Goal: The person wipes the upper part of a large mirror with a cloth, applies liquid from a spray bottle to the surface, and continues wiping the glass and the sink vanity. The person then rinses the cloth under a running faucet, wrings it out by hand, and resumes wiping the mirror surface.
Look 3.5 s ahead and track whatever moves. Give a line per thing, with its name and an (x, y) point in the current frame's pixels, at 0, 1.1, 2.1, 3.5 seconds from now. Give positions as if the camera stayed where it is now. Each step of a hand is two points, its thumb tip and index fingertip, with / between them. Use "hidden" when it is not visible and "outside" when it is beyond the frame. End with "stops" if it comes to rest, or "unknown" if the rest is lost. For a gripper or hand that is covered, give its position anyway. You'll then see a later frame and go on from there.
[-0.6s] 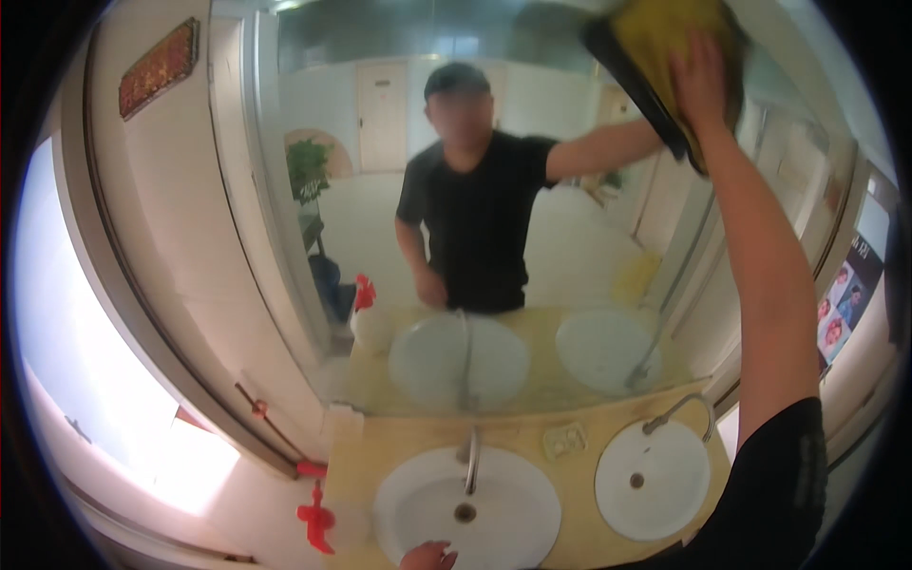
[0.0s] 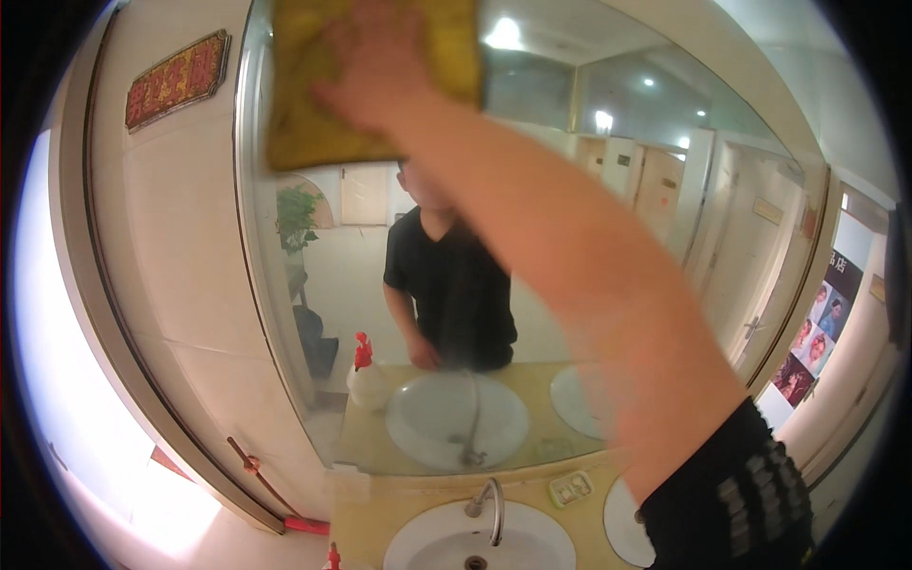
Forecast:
yellow and gray cloth: (373, 78) (446, 65) (371, 30) (462, 182)
right hand: (317, 83)/(333, 20) (398, 95)/(399, 43) (314, 27)/outside (423, 154)/(417, 107)

